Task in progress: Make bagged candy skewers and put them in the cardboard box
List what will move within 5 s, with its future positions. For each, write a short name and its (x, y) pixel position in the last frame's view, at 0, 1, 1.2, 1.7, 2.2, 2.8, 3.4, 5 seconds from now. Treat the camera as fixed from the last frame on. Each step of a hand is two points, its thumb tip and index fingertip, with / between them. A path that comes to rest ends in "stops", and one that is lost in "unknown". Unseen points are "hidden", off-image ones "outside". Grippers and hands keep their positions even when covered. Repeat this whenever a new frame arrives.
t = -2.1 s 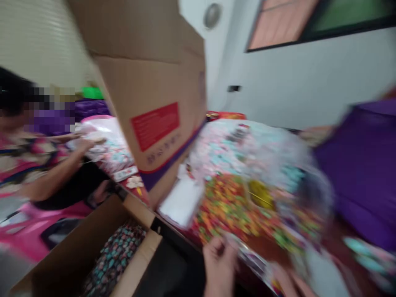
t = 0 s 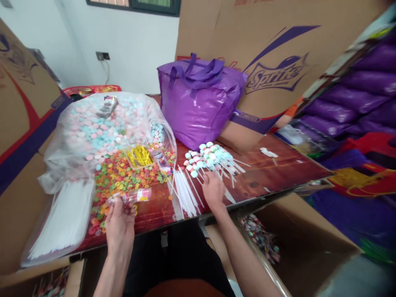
clear printed candy bag: (130, 197) (117, 202) (118, 208) (128, 200) (130, 194) (136, 194) (131, 191) hidden
pastel marshmallow skewer: (191, 169) (150, 206) (148, 215) (145, 207) (142, 205) (136, 196) (129, 191) hidden
left hand: (122, 195)/(122, 198) (108, 198)/(113, 197) (106, 199)/(111, 201) (125, 195)/(128, 197) (133, 195)/(138, 194) (146, 200)/(149, 200) (135, 206)/(141, 203) unknown
right hand: (208, 177)/(204, 176) (180, 219)/(173, 222) (177, 223)/(172, 226) (171, 221)/(167, 227) (159, 226)/(159, 233) (150, 217)/(151, 226) (141, 205)/(146, 225) unknown

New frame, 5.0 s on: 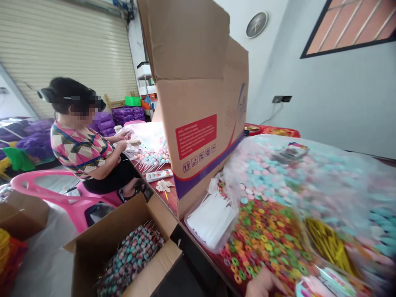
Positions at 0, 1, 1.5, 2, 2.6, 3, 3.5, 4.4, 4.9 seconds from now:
clear printed candy bag: hidden outside (324, 292) outside hidden hidden hidden hidden hidden
pastel marshmallow skewer: hidden outside (323, 293) outside hidden hidden hidden hidden hidden
clear printed candy bag: hidden hidden hidden hidden outside outside outside outside (320, 292)

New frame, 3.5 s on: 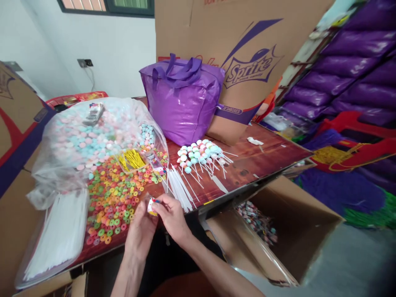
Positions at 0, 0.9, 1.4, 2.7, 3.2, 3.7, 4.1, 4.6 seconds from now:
clear printed candy bag: (153, 206) (139, 196) (131, 196) (136, 202) (141, 202) (135, 197) (136, 196) (144, 197)
pastel marshmallow skewer: hidden (183, 159) (166, 180) (153, 207) (151, 211) (150, 208) (149, 207) (149, 201)
left hand: (145, 202)/(149, 199) (136, 194)/(133, 200) (124, 193)/(124, 198) (131, 198)/(133, 199) (139, 197)/(143, 197) (138, 196)/(143, 197) (138, 194)/(143, 196) (152, 199)/(157, 202)
right hand: (153, 204)/(154, 208) (179, 166)/(183, 168) (185, 189)/(183, 196) (176, 218)/(174, 227) (168, 228)/(170, 240) (171, 224)/(171, 233) (168, 225)/(167, 234) (163, 215)/(163, 224)

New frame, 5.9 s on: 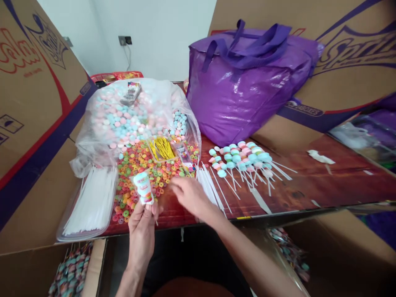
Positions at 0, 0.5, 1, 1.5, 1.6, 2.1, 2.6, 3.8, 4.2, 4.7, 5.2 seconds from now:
clear printed candy bag: (144, 188) (145, 185) (141, 181) (165, 185) (168, 186) (184, 195) (183, 196) (211, 211) (226, 202) hidden hidden
pastel marshmallow skewer: (144, 188) (145, 185) (141, 181) (165, 185) (168, 186) (184, 195) (183, 196) (211, 211) (226, 202) hidden hidden
gold twist tie: hidden hidden (157, 163) (161, 204) (159, 205) (182, 216) (186, 224) hidden hidden hidden hidden
left hand: (153, 204)/(153, 207) (149, 200)/(149, 202) (145, 197)/(142, 198) (162, 206)/(161, 204) (164, 205)/(164, 208) (182, 212)/(181, 220) (184, 214)/(178, 222) (198, 212)/(207, 228) (229, 221)/(230, 227) (190, 162)/(191, 162) (193, 161)/(195, 163)
right hand: (171, 183)/(171, 191) (164, 155)/(162, 154) (162, 163)/(160, 165) (165, 203)/(167, 209) (167, 205)/(169, 211) (187, 215)/(189, 224) (191, 220)/(185, 223) (221, 216)/(215, 222) (230, 235)/(222, 238) (270, 225)/(260, 220) (212, 200)/(204, 200)

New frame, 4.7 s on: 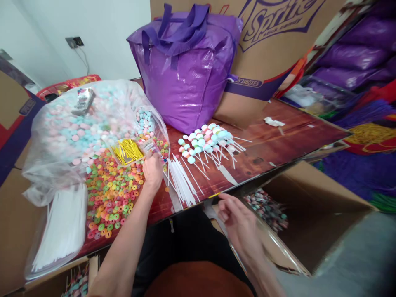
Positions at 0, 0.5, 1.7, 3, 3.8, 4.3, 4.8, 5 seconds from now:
clear printed candy bag: (149, 149) (152, 152) (152, 199) (141, 188) (143, 195) (137, 194) (141, 189) (141, 191)
pastel marshmallow skewer: (186, 151) (186, 151) (186, 151) (183, 158) (166, 207) (159, 202) (156, 202) (156, 204)
left hand: (159, 159)/(162, 158) (160, 158)/(163, 159) (145, 195)/(144, 202) (134, 182)/(135, 186) (133, 185)/(136, 187) (135, 189)/(137, 189) (142, 188)/(148, 189) (138, 187)/(145, 188)
right hand: (227, 198)/(223, 196) (174, 192)/(170, 192) (175, 190)/(181, 205) (198, 164)/(195, 164) (194, 211)/(188, 216) (183, 213)/(179, 220) (179, 215)/(175, 223) (178, 217)/(176, 227)

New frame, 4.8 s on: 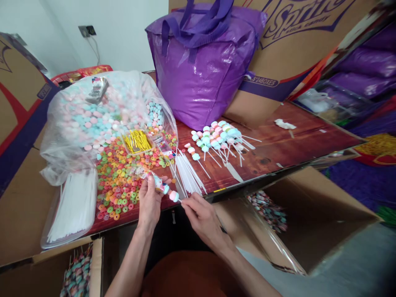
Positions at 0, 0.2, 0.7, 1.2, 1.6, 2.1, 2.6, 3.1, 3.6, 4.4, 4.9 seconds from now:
clear printed candy bag: (150, 177) (150, 178) (150, 179) (155, 178) (154, 176) (153, 176) (141, 181) (106, 178) (116, 173) (124, 175) (123, 174)
pastel marshmallow skewer: (165, 189) (165, 191) (163, 191) (161, 186) (156, 179) (152, 175) (136, 179) (101, 176) (110, 171) (119, 174) (118, 173)
left hand: (152, 175)/(157, 177) (148, 174)/(154, 176) (149, 176)/(157, 179) (161, 180)/(165, 183) (161, 180)/(166, 183) (161, 182)/(165, 180) (158, 186)/(162, 182) (119, 188)/(124, 183) (118, 186)/(122, 190) (126, 187)/(125, 191) (125, 188)/(125, 190)
right hand: (186, 203)/(181, 211) (185, 205)/(182, 214) (180, 204)/(177, 212) (177, 201)/(174, 209) (177, 202)/(176, 213) (173, 198)/(172, 209) (164, 191)/(162, 197) (144, 157)/(143, 162) (138, 147)/(136, 150) (133, 144)/(133, 145) (137, 139)/(133, 135)

